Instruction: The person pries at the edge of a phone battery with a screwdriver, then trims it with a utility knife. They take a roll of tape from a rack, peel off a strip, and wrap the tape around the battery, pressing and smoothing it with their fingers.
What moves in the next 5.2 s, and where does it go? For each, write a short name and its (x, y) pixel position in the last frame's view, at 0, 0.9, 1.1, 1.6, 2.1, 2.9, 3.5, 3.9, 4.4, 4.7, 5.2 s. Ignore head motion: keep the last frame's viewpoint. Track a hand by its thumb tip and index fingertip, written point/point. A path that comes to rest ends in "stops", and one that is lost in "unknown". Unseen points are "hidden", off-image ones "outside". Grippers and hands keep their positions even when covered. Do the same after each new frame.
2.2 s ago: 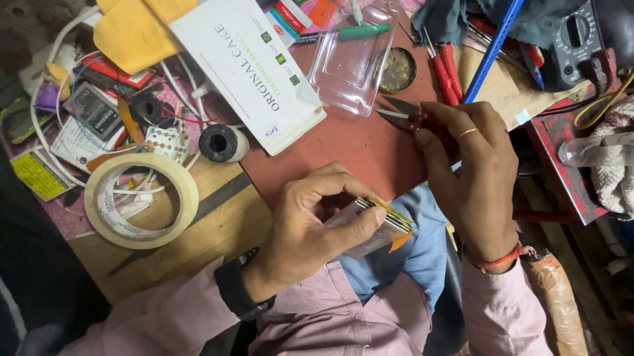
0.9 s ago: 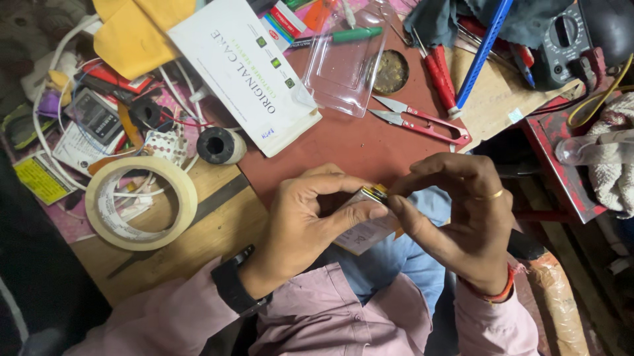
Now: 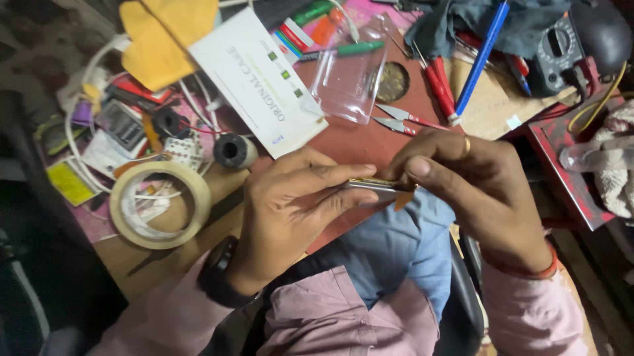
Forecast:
phone battery with yellow-taped edge: (378, 188) (351, 167) (348, 165) (345, 166) (346, 172) (355, 170) (355, 176) (351, 168) (348, 168) (341, 168) (334, 170)
left hand: (362, 198)/(367, 166) (341, 171)/(347, 144) (342, 174)/(346, 148) (344, 178)/(344, 149) (353, 184)/(350, 156) (344, 178)/(343, 153) (359, 192)/(353, 159) (340, 172)/(347, 153) (341, 179)/(347, 151) (348, 194)/(339, 162) (336, 174)/(340, 160)
right hand: (418, 168)/(402, 175) (379, 159)/(371, 152) (377, 165)/(372, 151) (373, 164)/(372, 151) (369, 181)/(367, 157) (394, 164)/(396, 151) (386, 171)/(393, 161) (381, 173)/(410, 146) (372, 166)/(406, 147) (364, 169)/(419, 145) (365, 172)/(412, 141)

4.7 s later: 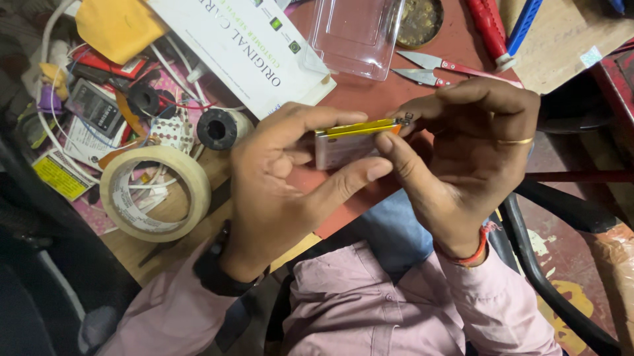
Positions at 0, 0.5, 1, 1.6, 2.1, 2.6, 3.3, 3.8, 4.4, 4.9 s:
phone battery with yellow-taped edge: (356, 137) (347, 140) (357, 152) (367, 164) (375, 166) (373, 165) (370, 165) (362, 161) (358, 158) hidden
left hand: (365, 171)/(352, 130) (349, 145)/(353, 127) (356, 157)/(360, 142) (363, 165)/(366, 160) (365, 196)/(346, 186) (366, 199)/(352, 180) (342, 194)/(357, 163) (313, 200)/(332, 165) (302, 205)/(319, 163) unknown
right hand: (385, 135)/(459, 99) (387, 139)/(450, 94) (387, 151)/(398, 127) (378, 164)/(395, 153) (374, 169)/(384, 157) (371, 169)/(380, 153) (371, 168)/(394, 153) (374, 164)/(397, 146) (374, 160)/(396, 146) (352, 158)/(350, 150)

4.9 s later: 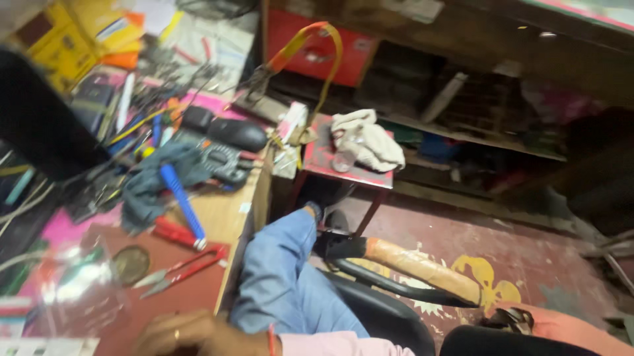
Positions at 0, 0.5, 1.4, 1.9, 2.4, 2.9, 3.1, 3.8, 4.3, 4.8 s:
right hand: outside outside (166, 342)/(164, 333) (158, 354)/(161, 340) (160, 353)/(164, 341) (166, 346)/(166, 330) (161, 355)/(162, 331) outside/(156, 346) outside/(149, 347) outside/(148, 342)

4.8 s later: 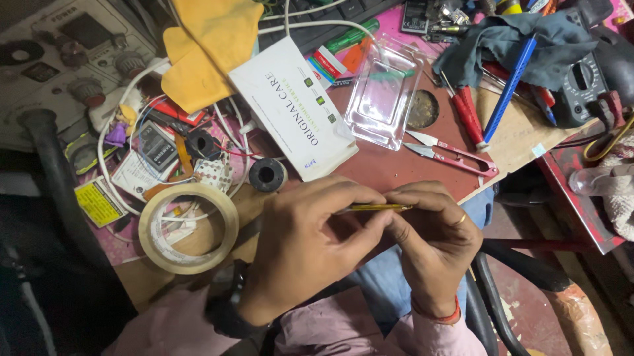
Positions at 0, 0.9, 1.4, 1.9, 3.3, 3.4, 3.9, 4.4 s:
phone battery with yellow-taped edge: (374, 208) (374, 206) (372, 206) (373, 204) (389, 204) (387, 204) (386, 206) (380, 208)
left hand: (383, 216)/(376, 200) (373, 219)/(376, 196) (375, 219)/(375, 197) (379, 211)/(378, 194) (371, 211)/(382, 193) (369, 211)/(382, 193) (368, 213)/(381, 195) (369, 219)/(379, 195)

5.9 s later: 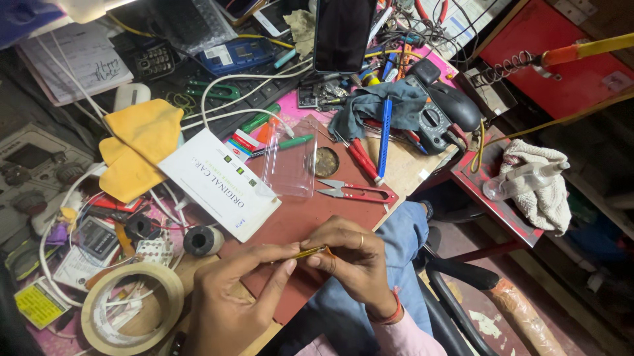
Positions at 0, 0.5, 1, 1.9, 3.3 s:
phone battery with yellow-taped edge: (305, 254) (311, 257) (314, 259) (303, 257) (319, 263)
left hand: (288, 265)/(288, 252) (293, 267)/(293, 252) (297, 266)/(297, 254) (302, 268)/(297, 249) (301, 273)/(303, 258)
right hand: (311, 261)/(309, 245) (317, 275)/(310, 246) (317, 263)/(315, 250) (319, 260)/(320, 243) (325, 268)/(326, 252)

